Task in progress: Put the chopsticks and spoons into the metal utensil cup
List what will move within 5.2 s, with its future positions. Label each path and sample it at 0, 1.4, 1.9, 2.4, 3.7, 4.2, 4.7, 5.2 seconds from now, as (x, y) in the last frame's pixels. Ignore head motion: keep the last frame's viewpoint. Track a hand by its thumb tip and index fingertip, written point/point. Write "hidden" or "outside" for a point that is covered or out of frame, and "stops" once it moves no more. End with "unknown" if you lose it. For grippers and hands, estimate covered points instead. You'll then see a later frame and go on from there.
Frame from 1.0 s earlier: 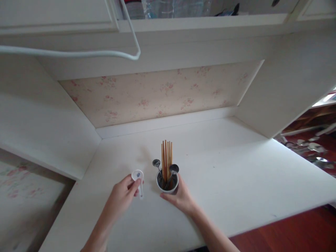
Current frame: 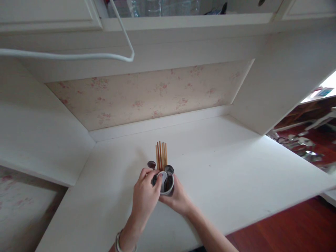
perforated metal utensil cup: (165, 185) (207, 137) (205, 138) (203, 138) (203, 138) (201, 138) (149, 199) (138, 201)
white ceramic spoon: (162, 179) (208, 132) (208, 132) (207, 132) (207, 132) (203, 132) (140, 186) (123, 192)
bunch of wooden chopsticks and metal spoons: (162, 158) (210, 120) (208, 120) (207, 120) (207, 120) (202, 120) (122, 177) (112, 180)
left hand: (161, 173)/(160, 172) (145, 183)/(145, 181) (144, 182)/(143, 181) (153, 179)/(144, 188) (155, 181)/(148, 189) (151, 179)/(145, 185) (119, 168)/(127, 160) (125, 170)/(128, 167)
right hand: (157, 196)/(163, 175) (205, 139)/(208, 133) (205, 141)/(207, 133) unknown

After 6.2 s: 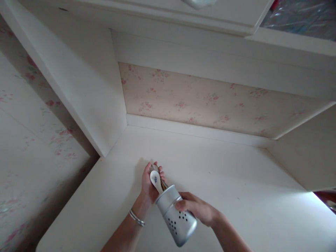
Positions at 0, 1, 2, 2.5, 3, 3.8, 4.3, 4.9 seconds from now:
perforated metal utensil cup: (176, 216) (172, 220) (176, 219) (186, 218) (188, 217) (185, 206) stops
white ceramic spoon: (156, 181) (161, 183) (167, 186) (166, 168) (162, 156) (149, 148) (156, 147) (161, 144)
bunch of wooden chopsticks and metal spoons: (162, 181) (167, 183) (171, 182) (168, 173) (159, 160) (149, 147) (144, 152) (147, 151)
right hand: (177, 207)/(171, 209) (174, 213)/(162, 204) (177, 218)/(166, 203) (188, 220)/(173, 204) (190, 227)/(174, 206) (189, 219)/(173, 203) stops

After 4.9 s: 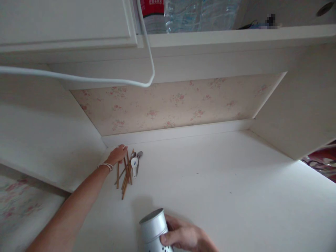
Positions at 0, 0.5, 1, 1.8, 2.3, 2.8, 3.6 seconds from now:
perforated metal utensil cup: (156, 234) (157, 244) (157, 249) (149, 166) (147, 146) stops
bunch of wooden chopsticks and metal spoons: (128, 172) (128, 173) (125, 168) (125, 167) (123, 165) (126, 163) (125, 166)
left hand: (127, 147)/(125, 149) (122, 160)/(125, 157) (126, 163)/(127, 162) (129, 170)/(131, 166) (133, 169)/(137, 164) (135, 164)/(139, 163) (141, 172)/(143, 168)

